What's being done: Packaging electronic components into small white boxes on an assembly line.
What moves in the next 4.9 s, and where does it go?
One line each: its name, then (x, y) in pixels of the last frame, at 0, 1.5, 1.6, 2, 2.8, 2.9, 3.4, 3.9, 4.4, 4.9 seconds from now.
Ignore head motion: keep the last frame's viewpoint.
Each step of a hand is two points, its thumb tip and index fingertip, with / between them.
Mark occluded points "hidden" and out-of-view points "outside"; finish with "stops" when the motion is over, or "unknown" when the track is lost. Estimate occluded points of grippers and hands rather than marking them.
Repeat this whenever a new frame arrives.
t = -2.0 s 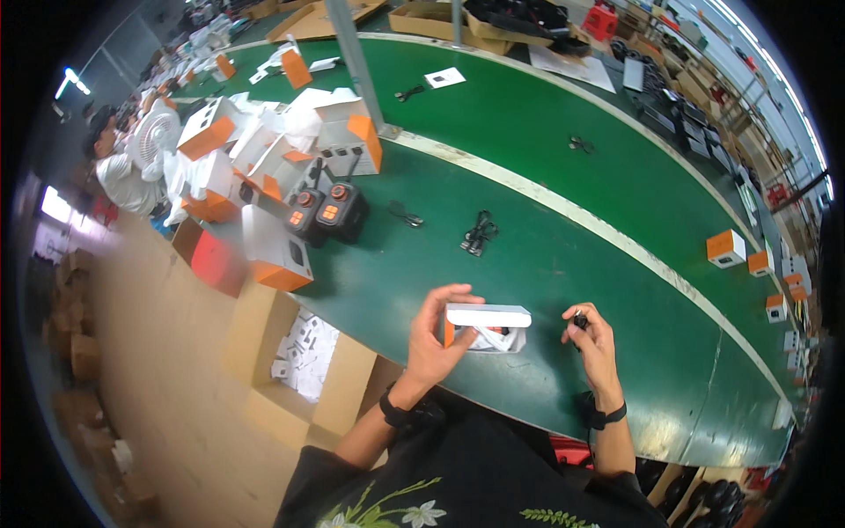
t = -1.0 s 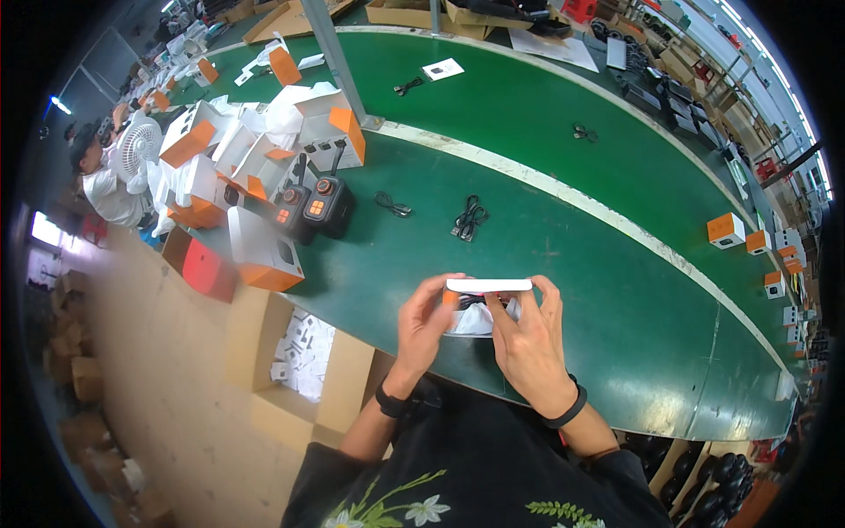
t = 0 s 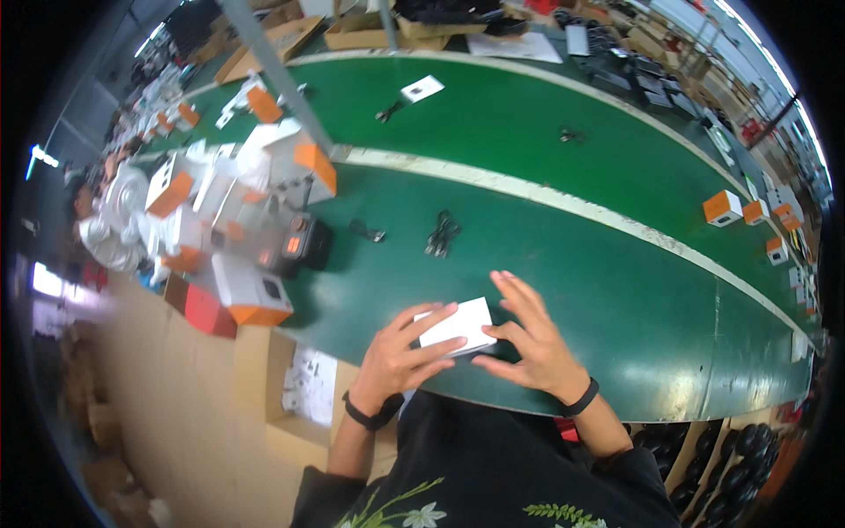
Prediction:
white and orange product box: (457, 330) (641, 124) stops
coiled black cable: (388, 112) (388, 112) (388, 112) (388, 112) (388, 112) (388, 112) (383, 88) hidden hidden hidden
white instruction leaflet: (421, 88) (444, 105) (443, 105) (474, 127) (358, 299) (350, 300) (345, 293) (339, 293) (326, 290) (331, 293)
white instruction leaflet: (295, 82) (295, 82) (295, 82) (295, 82) (295, 82) (295, 82) (295, 82) (295, 82) (295, 82) (356, 112)
left hand: (454, 361)/(472, 338) (429, 329)/(426, 300) (428, 329)/(426, 301) (424, 320)/(422, 296) (349, 321)/(344, 314) (347, 320)/(342, 314) (349, 320)/(342, 315) (344, 332)/(337, 326) stops
right hand: (482, 351)/(487, 326) (447, 95)/(448, 85) (450, 95)/(451, 84) (479, 134)/(478, 121) (488, 256)/(479, 204) (480, 180)/(471, 156) (396, 98)/(396, 89) (358, 111)/(361, 107) (363, 130)/(371, 115) (391, 139)/(399, 127)

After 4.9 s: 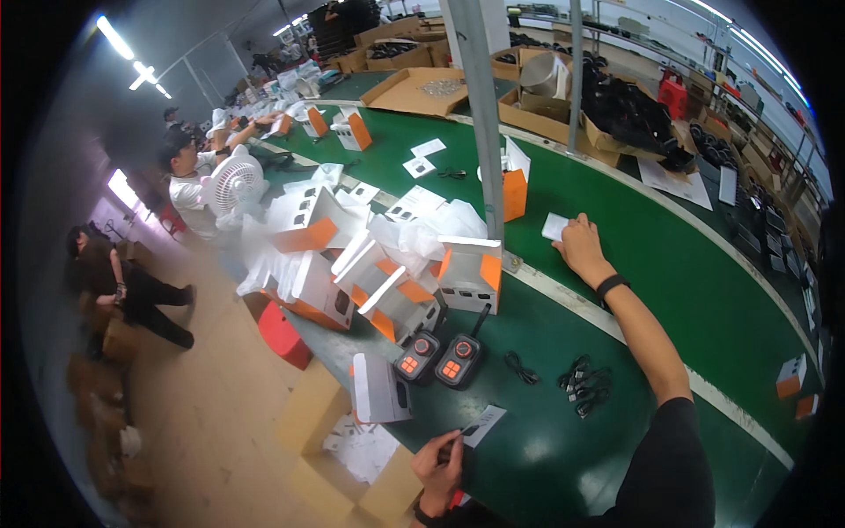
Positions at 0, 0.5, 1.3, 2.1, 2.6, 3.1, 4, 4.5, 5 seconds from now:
white and orange product box: (508, 185) (508, 185) (508, 185) (508, 185) (582, 239) (661, 296) (605, 504) stops
coiled black cable: hidden hidden (692, 471) (692, 471) (692, 471) (692, 471) (692, 471) (686, 476) (578, 513)
white instruction leaflet: (482, 425) (482, 414) (397, 462) hidden hidden hidden hidden hidden hidden
white instruction leaflet: (556, 227) (584, 264) (431, 491) hidden hidden hidden hidden hidden hidden
left hand: (462, 439)/(458, 434) (463, 429)/(457, 421) (399, 476)/(404, 475) (453, 470)/(454, 455) (517, 463)/(519, 455) (519, 464)/(522, 459) (572, 473)/(564, 433) (564, 486)/(559, 442) (569, 484)/(564, 436)
right hand: (559, 250)/(568, 240) (585, 274)/(596, 258) (482, 519)/(498, 480) (567, 253)/(602, 213) (576, 240)/(596, 224) (651, 311)/(684, 250) (681, 479)/(688, 468) (682, 484)/(691, 475) (564, 510)/(579, 503)

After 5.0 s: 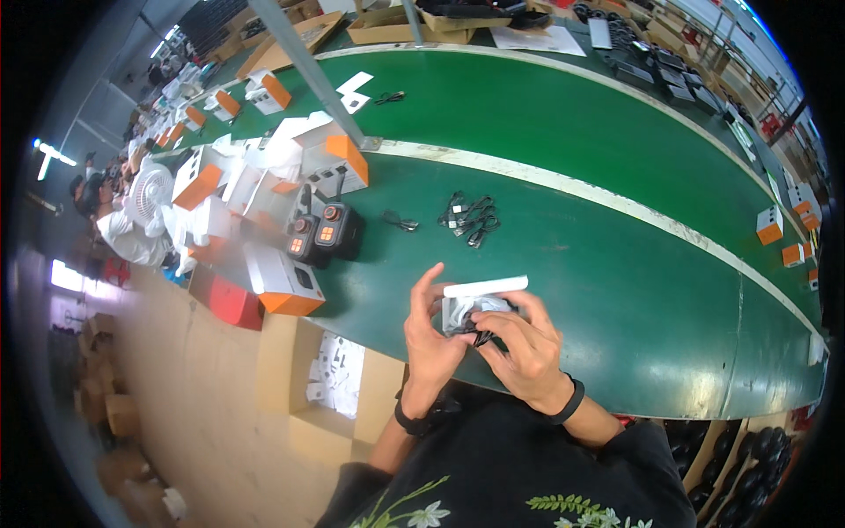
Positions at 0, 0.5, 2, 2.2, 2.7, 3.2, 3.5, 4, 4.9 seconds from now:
white and orange product box: (481, 308) (466, 315) (483, 306) (496, 314) (482, 310) (538, 232) (655, 125) stops
coiled black cable: (481, 335) (492, 310) hidden hidden hidden hidden hidden hidden hidden
pair of white leaflets: (354, 92) (354, 92) (354, 92) (354, 92) (354, 92) (354, 92) (354, 92) (410, 91) (416, 116)
left hand: (481, 320)/(443, 266) (486, 329)/(447, 273) (464, 311)/(460, 280) (474, 326)/(482, 298) (477, 338)/(487, 314) (466, 310)/(461, 259) (437, 313)/(425, 272) (438, 304)/(432, 283) (417, 307)/(416, 296)
right hand: (478, 344)/(480, 325) (505, 320)/(512, 300) (502, 337)/(494, 310) (499, 338)/(502, 306) (503, 334)/(495, 312) (558, 259)/(582, 235) (586, 143)/(599, 125) (425, 112)/(429, 79) (433, 126)/(450, 104)

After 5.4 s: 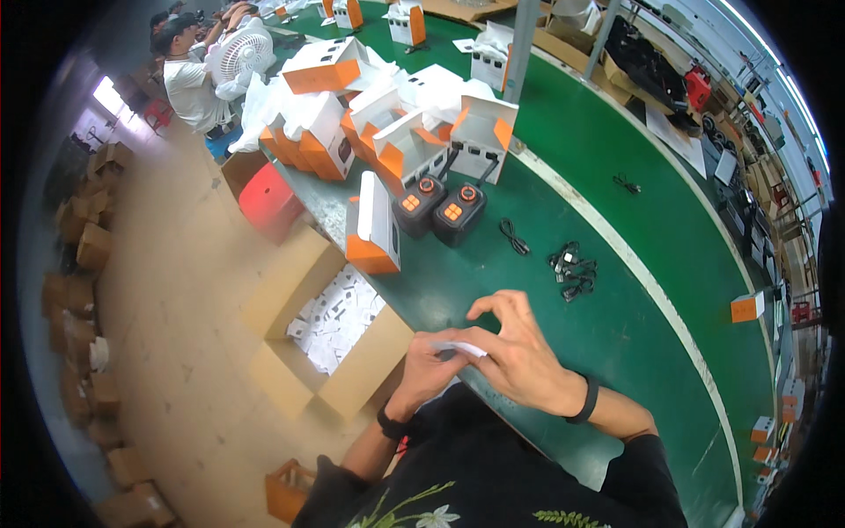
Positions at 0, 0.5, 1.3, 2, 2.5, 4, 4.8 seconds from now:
white and orange product box: (491, 59) (491, 59) (491, 59) (562, 101) (593, 349) (587, 341) (585, 338)
coiled black cable: (626, 183) (626, 183) (626, 183) (626, 183) (626, 183) (676, 351) hidden
pair of white leaflets: (458, 348) (301, 334) hidden hidden hidden hidden hidden
left hand: (481, 361)/(474, 323) (305, 326)/(311, 335) (503, 338)/(512, 324) (485, 325)/(493, 316) (544, 364)/(543, 286) (551, 326)/(558, 287) (558, 319)/(562, 301)
right hand: (473, 352)/(461, 324) (561, 341)/(574, 303) (561, 204)/(581, 169) (547, 128)/(570, 108) (609, 340)/(624, 310) (648, 349)/(650, 339) (585, 361)/(593, 338)

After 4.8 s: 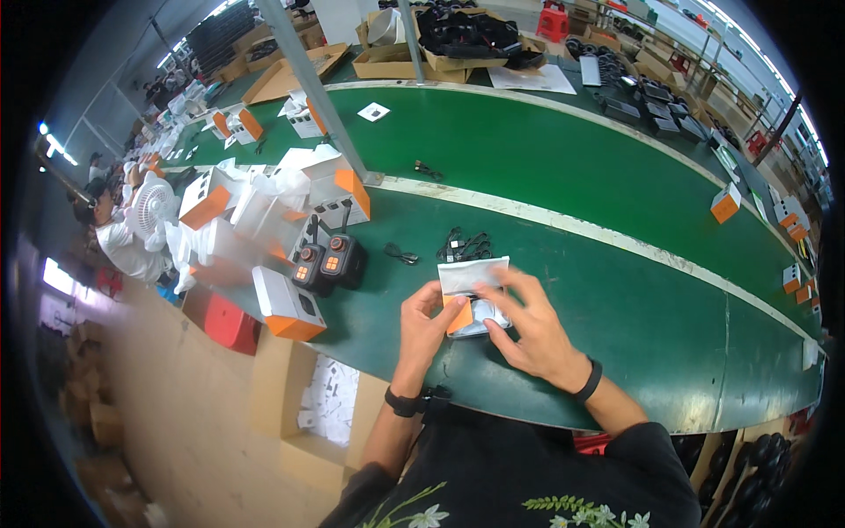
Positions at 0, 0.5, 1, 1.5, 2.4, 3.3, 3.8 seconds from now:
white and orange product box: (475, 304) (469, 316) (468, 315) (616, 188) (685, 185) stops
white instruction leaflet: (374, 112) (374, 112) (374, 112) (374, 112) (374, 112) (433, 130) (348, 208)
left hand: (462, 301)/(461, 283) (476, 339)/(481, 311) (471, 344)/(486, 321) (412, 327)/(395, 291) (407, 325)/(404, 308) (401, 324)/(396, 310) (420, 325)/(387, 289)
right hand: (503, 322)/(494, 299) (503, 336)/(507, 316) (496, 338)/(500, 314) (602, 201)/(618, 182) (380, 152)/(377, 146) (450, 149)/(455, 131) (439, 207)/(428, 205)

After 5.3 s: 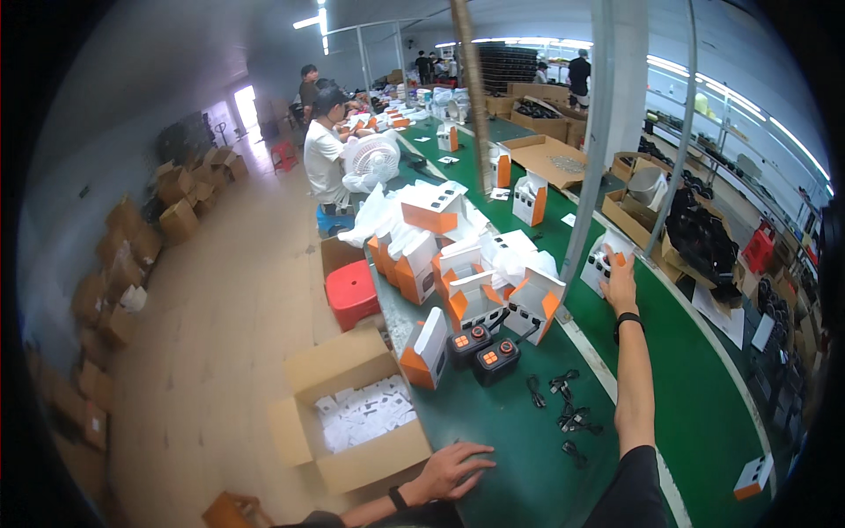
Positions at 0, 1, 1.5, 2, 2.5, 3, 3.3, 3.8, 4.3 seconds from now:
white and orange product box: (607, 264) (634, 468) (595, 518) (575, 508) (583, 508) (587, 506) (580, 508) (582, 509) (589, 505)
coiled black cable: (574, 454) (574, 454) (559, 450) outside (572, 494) (578, 493) hidden hidden hidden
left hand: (480, 473)/(493, 462) (527, 452)/(537, 443) (550, 459)/(556, 450) outside (562, 499)/(581, 494) (547, 485)/(569, 475) (562, 494)/(586, 478) (542, 508)/(569, 504) (527, 513)/(566, 507)
right hand: (608, 280)/(616, 246) (632, 505)/(643, 497) outside/(608, 519) (557, 512)/(592, 484) (555, 517)/(611, 489) (561, 524)/(570, 510) (560, 527)/(575, 514) (557, 524)/(573, 508) (554, 517)/(580, 495)

